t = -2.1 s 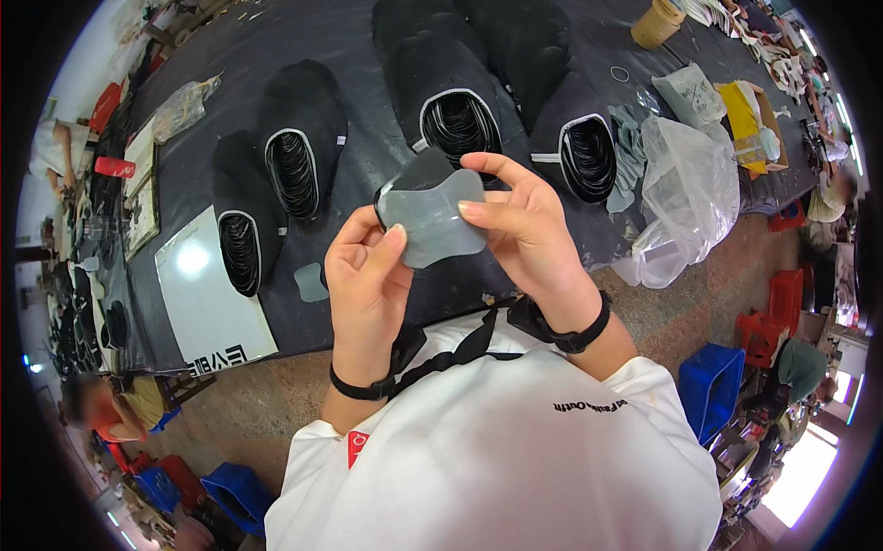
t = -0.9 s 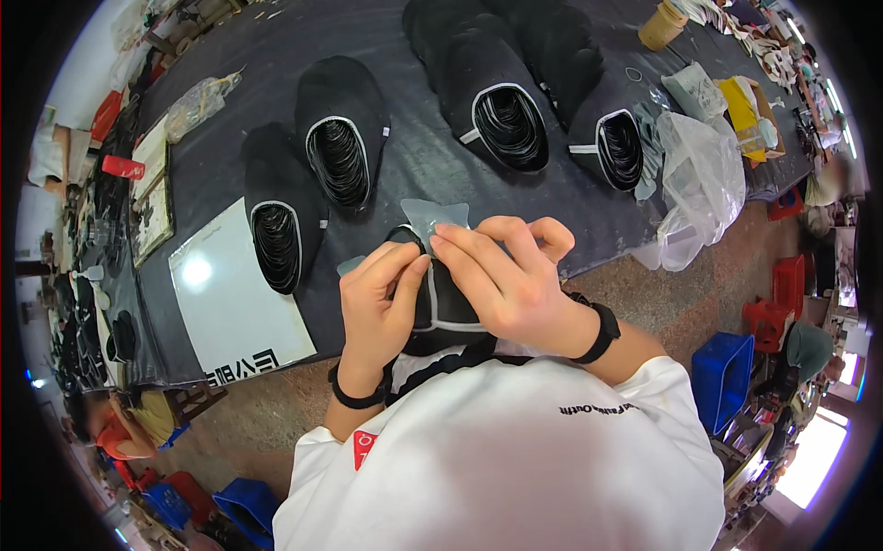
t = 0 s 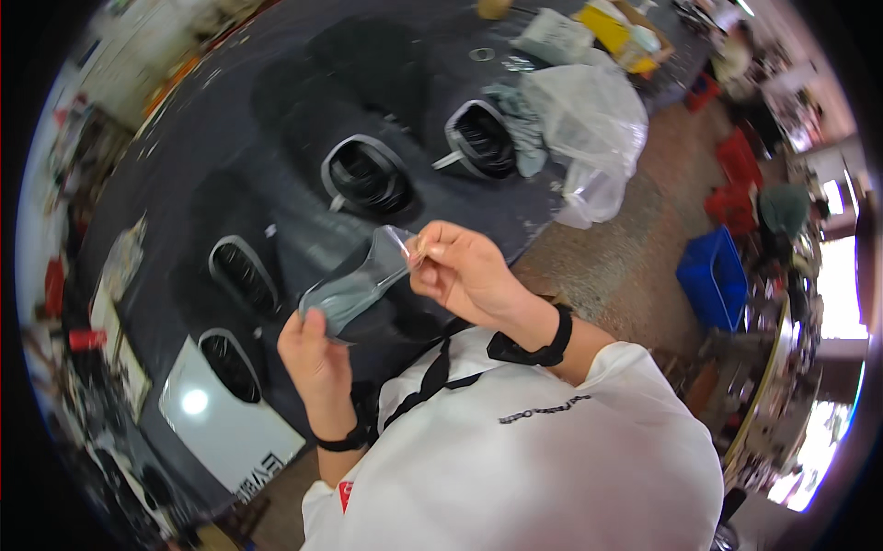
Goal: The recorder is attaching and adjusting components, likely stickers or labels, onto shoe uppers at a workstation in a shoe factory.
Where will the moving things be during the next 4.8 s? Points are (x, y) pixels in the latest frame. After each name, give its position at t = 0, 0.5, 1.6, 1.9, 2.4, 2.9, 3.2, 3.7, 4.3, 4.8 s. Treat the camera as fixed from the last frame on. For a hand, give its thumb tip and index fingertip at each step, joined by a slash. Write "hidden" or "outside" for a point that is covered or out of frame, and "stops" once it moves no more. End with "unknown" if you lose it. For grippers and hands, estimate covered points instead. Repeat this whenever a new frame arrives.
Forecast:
black shoe upper with gray trim: (379, 306) (421, 219) (369, 259) (344, 265) (386, 280) (410, 243) (416, 187) (405, 171) (347, 161) (338, 153)
gray adhesive heel patch: (342, 296) (441, 225) (383, 280) (357, 286) (385, 293) (417, 260) (444, 238) hidden hidden hidden
left hand: (314, 311)/(328, 295) (423, 237)/(421, 220) (386, 295)/(368, 265) (351, 299)/(339, 269) (354, 270)/(372, 261) (444, 279)/(430, 251) (439, 238)/(435, 240) (476, 220)/(459, 184) (376, 262)/(363, 248) (298, 308)/(285, 304)
right hand: (435, 244)/(433, 251) (603, 198)/(599, 194) (414, 240)/(420, 240) (397, 270)/(400, 267) (365, 256)/(369, 273) (410, 196)/(410, 234) (447, 185)/(427, 219) (463, 192)/(444, 202) (404, 219)/(404, 170) (411, 199)/(412, 163)

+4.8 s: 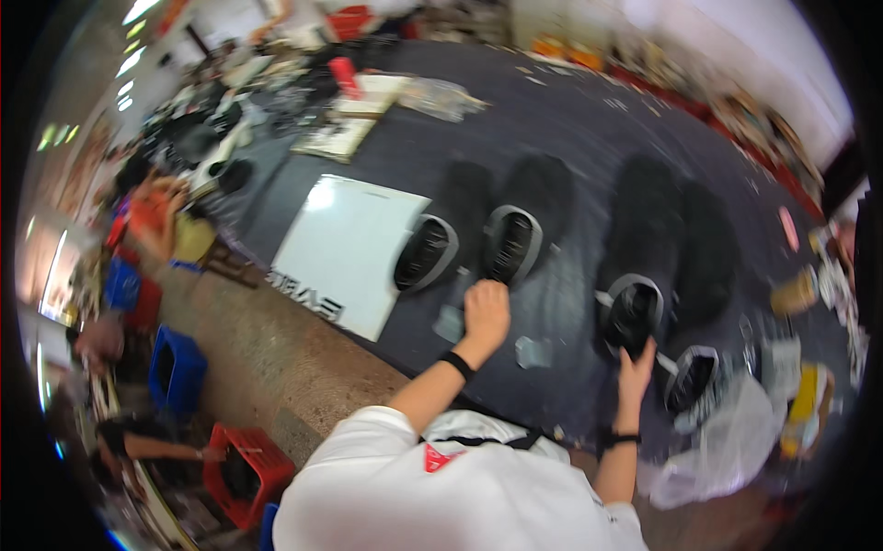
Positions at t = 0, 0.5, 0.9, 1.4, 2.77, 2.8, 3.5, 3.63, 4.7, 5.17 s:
black shoe upper with gray trim: (524, 214) (508, 266) (563, 357) (588, 341) (566, 325) (568, 325) (582, 388) (594, 408) (637, 448) (611, 432)
gray adhesive heel patch: (533, 353) (530, 358) (602, 349) (629, 382) (593, 354) (592, 354) (601, 360) (612, 368) (665, 421) (647, 401)
left hand: (503, 300)/(502, 287) (533, 329)/(527, 320) (550, 321)/(561, 329) (591, 344)/(593, 358) (566, 356)/(566, 334) (563, 354)/(564, 333) (579, 353)/(587, 352) (595, 375)/(608, 363) (629, 423)/(630, 420) (614, 411)/(614, 407)
right hand: (627, 352)/(654, 337) (535, 360)/(547, 357) (587, 351)/(592, 342) (604, 384)/(625, 362) (576, 350)/(603, 322) (577, 351)/(602, 321) (614, 364)/(621, 330) (625, 364)/(628, 334) (662, 420)/(665, 416) (631, 423)/(644, 415)

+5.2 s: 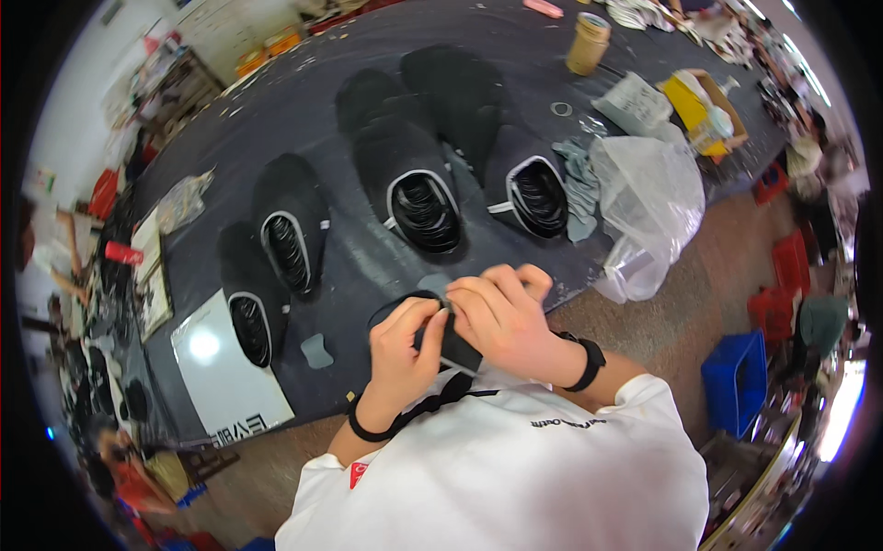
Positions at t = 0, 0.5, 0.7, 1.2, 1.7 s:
black shoe upper with gray trim: (444, 337) (478, 309) (465, 299) (487, 276) (474, 280)
gray adhesive heel patch: (437, 287) (445, 281) (435, 271) (487, 280) (474, 304)
clear backing film: hidden (500, 263) (589, 250) hidden hidden
left hand: (440, 313)/(437, 310) (424, 289)/(443, 277) (417, 272)/(436, 256) (473, 286)/(484, 270) (463, 317)/(466, 290)
right hand: (465, 308)/(463, 294) (538, 262)/(527, 265) (605, 262)/(601, 258) (622, 270)/(624, 263) (502, 287)/(493, 262)

